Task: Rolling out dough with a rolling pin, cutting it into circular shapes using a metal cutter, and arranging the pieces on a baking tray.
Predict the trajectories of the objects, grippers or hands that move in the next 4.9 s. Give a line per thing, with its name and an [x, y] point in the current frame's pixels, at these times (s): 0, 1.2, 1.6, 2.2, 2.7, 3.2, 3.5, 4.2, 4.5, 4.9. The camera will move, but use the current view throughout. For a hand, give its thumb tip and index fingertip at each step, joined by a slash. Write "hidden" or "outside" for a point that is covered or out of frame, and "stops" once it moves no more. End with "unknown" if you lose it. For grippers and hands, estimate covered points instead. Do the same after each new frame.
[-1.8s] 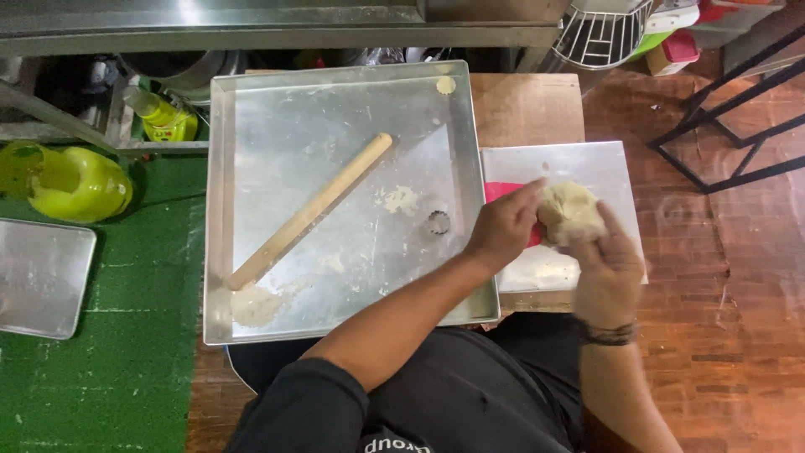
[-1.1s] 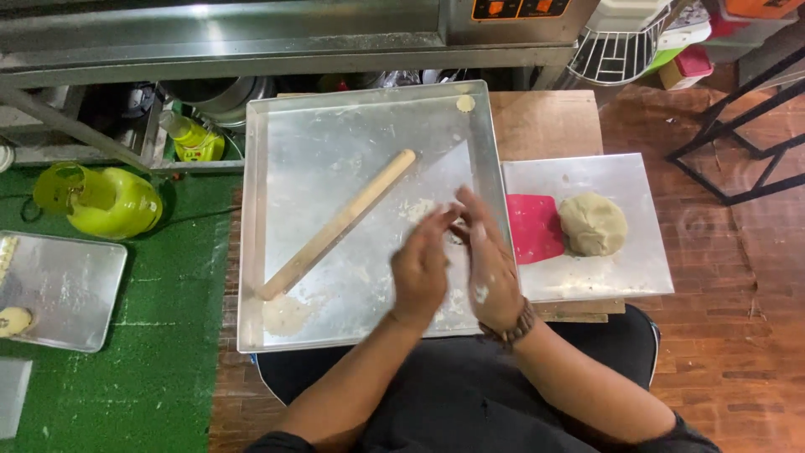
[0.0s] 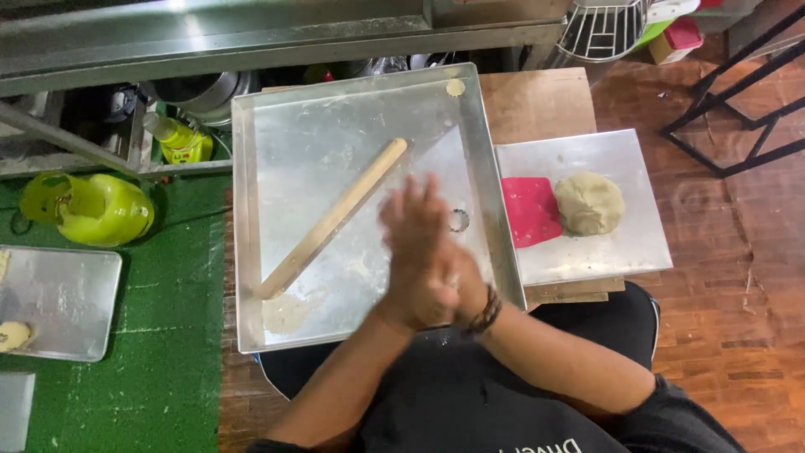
small piece of dough: hidden [424, 244] [429, 262] [424, 269] [423, 286] [426, 279] [425, 285] [426, 275] [425, 265] [426, 276]
left hand: [446, 276]/[436, 193] [420, 249]/[416, 234] [419, 246]/[416, 246] [423, 271]/[425, 260] [415, 287]/[413, 277] [420, 278]/[419, 269] [419, 275]/[412, 268] [422, 277]/[426, 259] [419, 277]/[417, 246] [417, 281]/[421, 266]
right hand: [416, 259]/[406, 221] [423, 257]/[425, 237] [426, 261]/[427, 247] [423, 276]/[423, 260] [426, 296]/[426, 279] [428, 283]/[431, 266] [429, 289]/[429, 275] [433, 281]/[434, 266] [431, 268]/[431, 253] [432, 281]/[429, 265]

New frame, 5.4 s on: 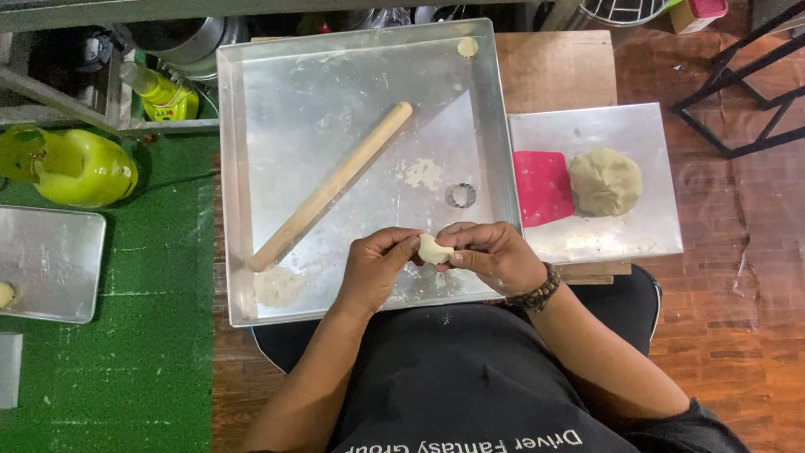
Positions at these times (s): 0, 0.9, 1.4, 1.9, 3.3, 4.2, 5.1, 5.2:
left hand: [421, 242]/[423, 232] [432, 262]/[425, 221] [425, 247]/[428, 239] [444, 280]/[436, 251] [419, 250]/[423, 240] [405, 218]/[398, 182] [439, 219]/[424, 161] [440, 215]/[418, 157]
right hand: [445, 256]/[438, 244] [437, 254]/[440, 233] [441, 257]/[440, 244] [435, 266]/[441, 243] [431, 264]/[430, 239] [432, 245]/[419, 235] [439, 204]/[421, 156] [450, 207]/[429, 164]

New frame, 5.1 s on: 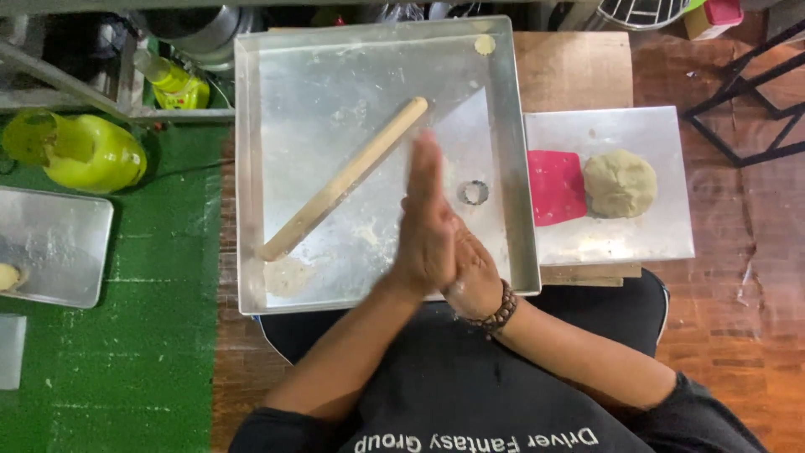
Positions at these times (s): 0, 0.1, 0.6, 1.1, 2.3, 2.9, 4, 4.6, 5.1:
wooden rolling pin: [345, 179] [345, 179] [345, 179] [345, 183] [380, 194] [383, 207] [395, 231] [389, 202] [392, 192]
left hand: [458, 215]/[447, 157] [459, 212]/[440, 152] [460, 240]/[450, 167] [360, 198]/[343, 172] [362, 215]/[365, 193] [373, 215]/[383, 200] [397, 260]/[393, 222] [405, 209]/[392, 170] [404, 185]/[390, 152]
right hand: [459, 200]/[442, 152] [470, 204]/[449, 160] [446, 197]/[420, 205] [431, 227]/[419, 211] [470, 210]/[464, 204] [451, 209]/[443, 194] [449, 262]/[450, 221] [433, 230]/[451, 178] [429, 210]/[448, 156]

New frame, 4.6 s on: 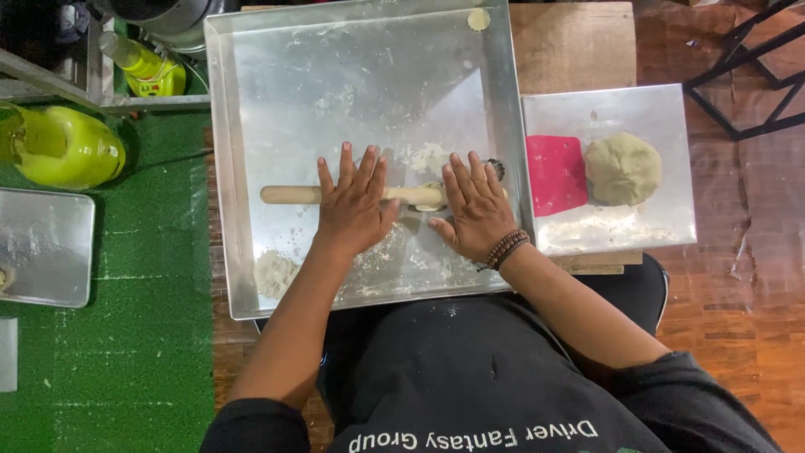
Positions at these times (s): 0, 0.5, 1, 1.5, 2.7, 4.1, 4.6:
wooden rolling pin: [381, 195] [384, 185] [386, 206] [390, 230] [385, 187] [386, 209] [385, 186]
left hand: [398, 202]/[383, 160] [396, 176]/[379, 140] [397, 226]/[381, 186] [402, 265]/[386, 224] [398, 166]/[379, 133] [408, 222]/[386, 182] [402, 166]/[385, 134]
right hand: [428, 223]/[445, 167] [423, 201]/[442, 143] [425, 254]/[443, 187] [445, 280]/[451, 226] [433, 178]/[446, 133] [439, 238]/[451, 186] [437, 175]/[449, 134]

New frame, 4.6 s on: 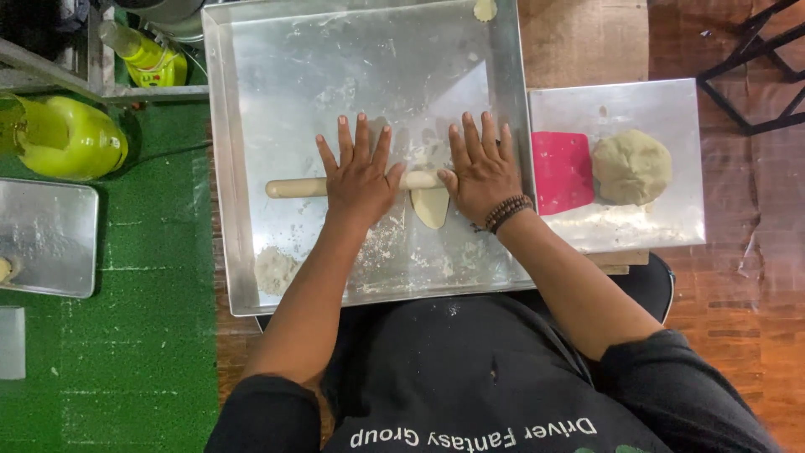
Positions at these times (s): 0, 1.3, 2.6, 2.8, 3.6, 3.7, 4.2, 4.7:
wooden rolling pin: [386, 182] [391, 226] [385, 271] stops
round metal cutter: [492, 156] [492, 156] [483, 173] [456, 186] [429, 199] stops
left hand: [403, 162]/[386, 129] [405, 262]/[389, 222] [402, 270]/[388, 254] [401, 271]/[388, 254] [395, 255]/[389, 243] [398, 239]/[397, 228] [412, 203]/[417, 199] [408, 203]/[414, 208]
right hand: [439, 171]/[452, 128] [452, 268]/[452, 227] [492, 186]/[486, 166] [458, 200]/[451, 172] [433, 212]/[429, 185] [433, 212]/[430, 184] [439, 207]/[435, 186] [437, 209]/[440, 193]

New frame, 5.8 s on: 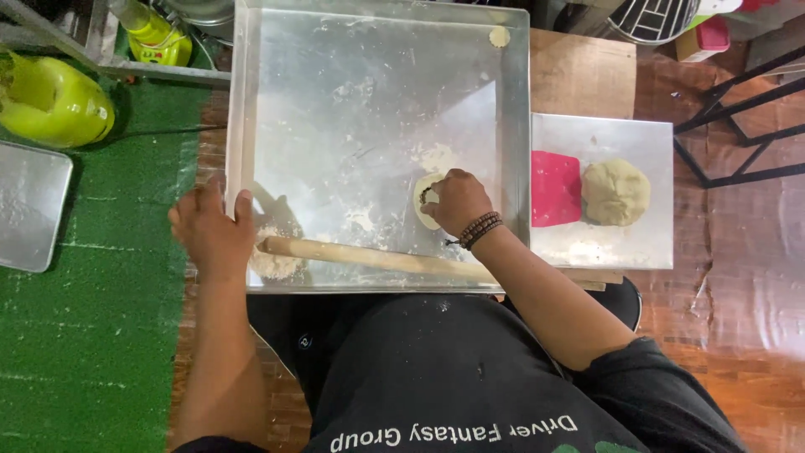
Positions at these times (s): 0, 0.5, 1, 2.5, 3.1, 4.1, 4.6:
small piece of dough: [426, 201] [426, 201] [430, 201] [463, 245] [483, 253] hidden hidden
round metal cutter: [431, 198] [473, 169] [492, 178] stops
red plastic dough scraper: [556, 189] [556, 189] [556, 189] [556, 189] [550, 191] [466, 237] [467, 221]
left hand: [246, 197]/[216, 180] [252, 193]/[219, 178] [256, 191]/[220, 178] [261, 190]/[221, 175] [262, 193]/[221, 180] [454, 239]/[450, 237] [426, 255]/[421, 259]
right hand: [426, 207]/[435, 188] [462, 180]/[473, 166] [443, 181]/[438, 170] [490, 246]/[483, 248] [547, 221]/[540, 146] [479, 213]/[484, 202] [472, 213]/[488, 208]

